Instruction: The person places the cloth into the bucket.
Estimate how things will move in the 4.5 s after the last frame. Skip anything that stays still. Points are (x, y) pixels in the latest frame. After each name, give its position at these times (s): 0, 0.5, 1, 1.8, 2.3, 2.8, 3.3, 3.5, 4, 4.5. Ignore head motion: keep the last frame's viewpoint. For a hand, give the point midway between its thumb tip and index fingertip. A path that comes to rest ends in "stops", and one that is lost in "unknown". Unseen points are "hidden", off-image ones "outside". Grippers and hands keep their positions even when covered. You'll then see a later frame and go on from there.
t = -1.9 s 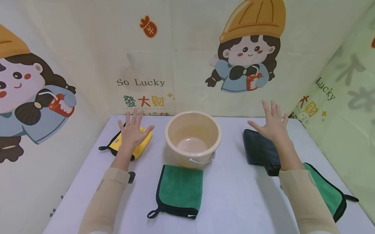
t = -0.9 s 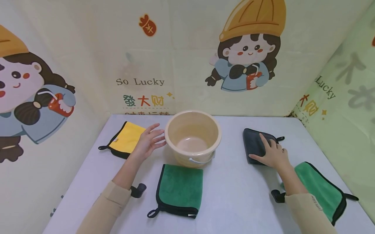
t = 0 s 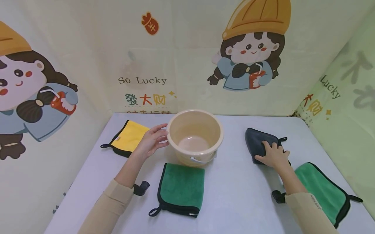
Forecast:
dark gray cloth: (261, 143) (261, 142) (262, 141) (261, 141) (256, 119) (233, 108) (207, 116) (199, 120) (191, 122) (190, 123)
right hand: (261, 151) (263, 149) (263, 151) (266, 146) (262, 124) (237, 114) (210, 122) (203, 126) (191, 134) (188, 136)

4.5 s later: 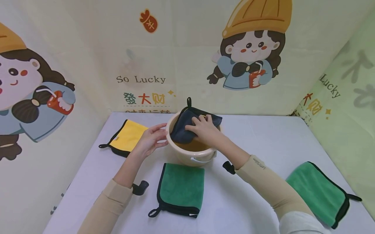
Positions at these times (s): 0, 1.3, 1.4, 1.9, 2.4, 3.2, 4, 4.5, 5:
dark gray cloth: (189, 123) (188, 131) (188, 131) (188, 133) (195, 137) stops
right hand: (188, 136) (188, 145) (188, 146) (190, 146) (201, 125) (275, 138) (307, 175) (310, 185) (309, 189)

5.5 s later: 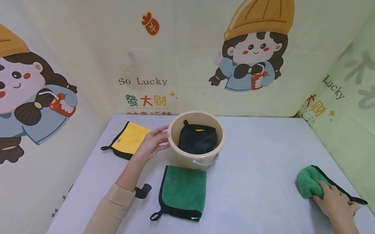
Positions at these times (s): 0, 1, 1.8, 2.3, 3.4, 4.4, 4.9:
green cloth with black trim: (321, 186) (313, 167) (289, 140) (267, 127) (216, 126) (196, 132) (191, 136)
right hand: (318, 191) (319, 172) (295, 145) (272, 132) (216, 129) (193, 138) (184, 143)

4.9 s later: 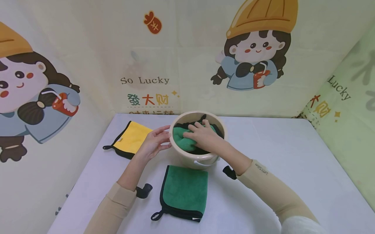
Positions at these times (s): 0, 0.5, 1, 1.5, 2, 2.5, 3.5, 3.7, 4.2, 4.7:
right hand: (187, 142) (186, 143) (188, 147) (188, 148) (197, 136) (218, 133) (211, 171) (205, 176) (204, 180) (196, 190)

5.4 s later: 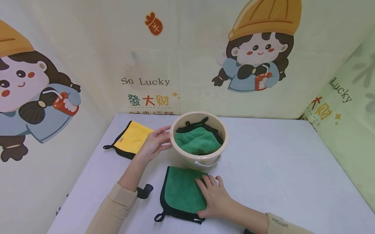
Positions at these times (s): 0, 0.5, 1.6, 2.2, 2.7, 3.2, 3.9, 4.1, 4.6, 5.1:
green cloth with black trim: (185, 193) (186, 191) (188, 189) (187, 182) (185, 173) (193, 139) (195, 131) (195, 134) (193, 137) (194, 138)
right hand: (195, 199) (198, 195) (200, 190) (200, 184) (201, 170) (211, 141) (207, 131) (203, 134) (200, 144) (200, 145)

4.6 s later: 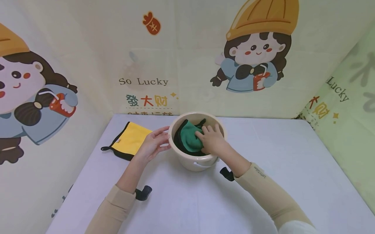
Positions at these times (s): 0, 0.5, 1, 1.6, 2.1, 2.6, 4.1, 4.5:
left hand: (169, 131) (168, 131) (168, 131) (168, 131) (168, 131) (168, 131) (136, 147) (135, 146)
right hand: (199, 143) (199, 145) (208, 126) (229, 127) (227, 136) stops

